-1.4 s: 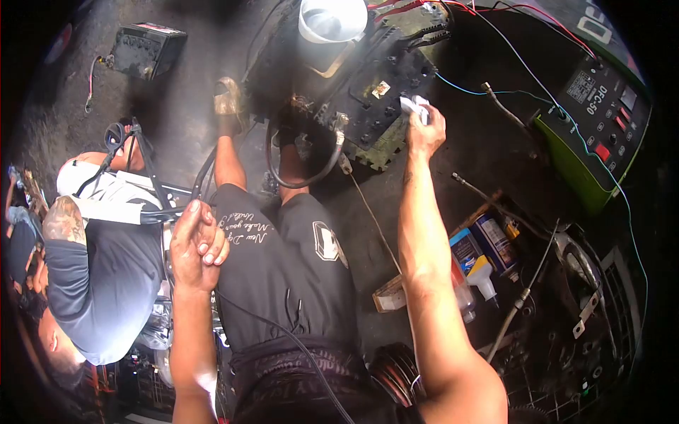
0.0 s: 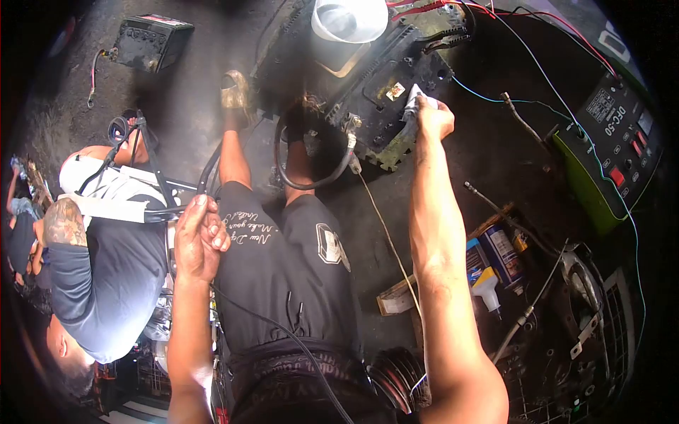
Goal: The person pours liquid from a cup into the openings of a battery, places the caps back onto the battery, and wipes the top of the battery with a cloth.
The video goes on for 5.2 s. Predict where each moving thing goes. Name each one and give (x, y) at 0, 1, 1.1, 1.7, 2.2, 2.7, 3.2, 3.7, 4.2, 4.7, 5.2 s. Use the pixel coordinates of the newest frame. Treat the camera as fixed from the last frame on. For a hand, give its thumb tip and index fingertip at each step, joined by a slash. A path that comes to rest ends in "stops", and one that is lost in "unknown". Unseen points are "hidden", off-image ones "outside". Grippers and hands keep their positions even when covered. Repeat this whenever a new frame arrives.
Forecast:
white cloth: (414, 101) (419, 98) (418, 99) (421, 100) (432, 104) (417, 103) (427, 95) (422, 100) (423, 97) (413, 112) (409, 114)
left hand: (196, 194)/(208, 204) (195, 186)/(205, 195) (196, 184)/(207, 193) (190, 184)/(200, 192) (188, 181)/(203, 189) (187, 163)/(202, 171) (178, 164)/(191, 171) (198, 146)/(209, 156) (188, 142)/(200, 150) (180, 146)/(190, 154) (186, 141)/(198, 150)
right hand: (420, 97)/(433, 99) (416, 99)/(429, 97) (419, 97)/(427, 103) (419, 104)/(424, 93) (430, 109)/(437, 99) (417, 101)/(426, 103) (417, 102)/(424, 90) (415, 102)/(427, 97) (414, 99)/(425, 95) (404, 119)/(415, 108) (404, 112)/(415, 115)

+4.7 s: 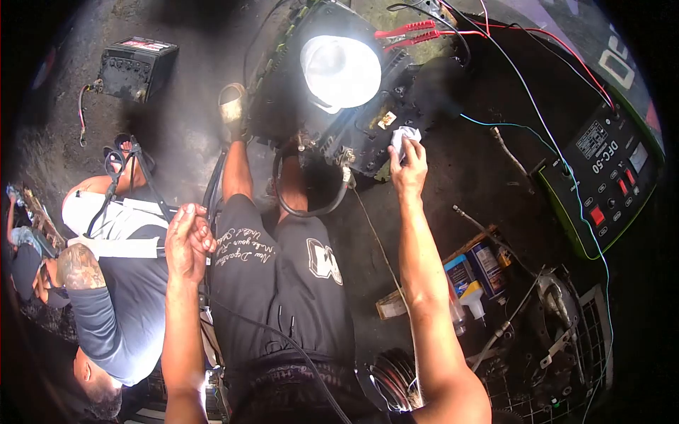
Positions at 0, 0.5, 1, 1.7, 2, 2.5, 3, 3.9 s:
white cloth: (404, 139) (400, 138) (398, 136) (391, 148) (392, 149) (419, 145) (427, 107) (422, 110)
left hand: (187, 202)/(198, 208) (193, 199)/(205, 205) (187, 201)/(199, 207) (172, 211)/(184, 214) (175, 207)/(187, 212) (171, 208)/(182, 212) (182, 205)/(194, 210) (189, 203)/(199, 207)
right hand: (396, 146)/(406, 135) (396, 137)/(406, 138) (393, 137)/(404, 130) (380, 154)/(391, 143) (381, 153)/(394, 145) (410, 141)/(422, 138) (421, 111)/(431, 103) (419, 107)/(431, 109)

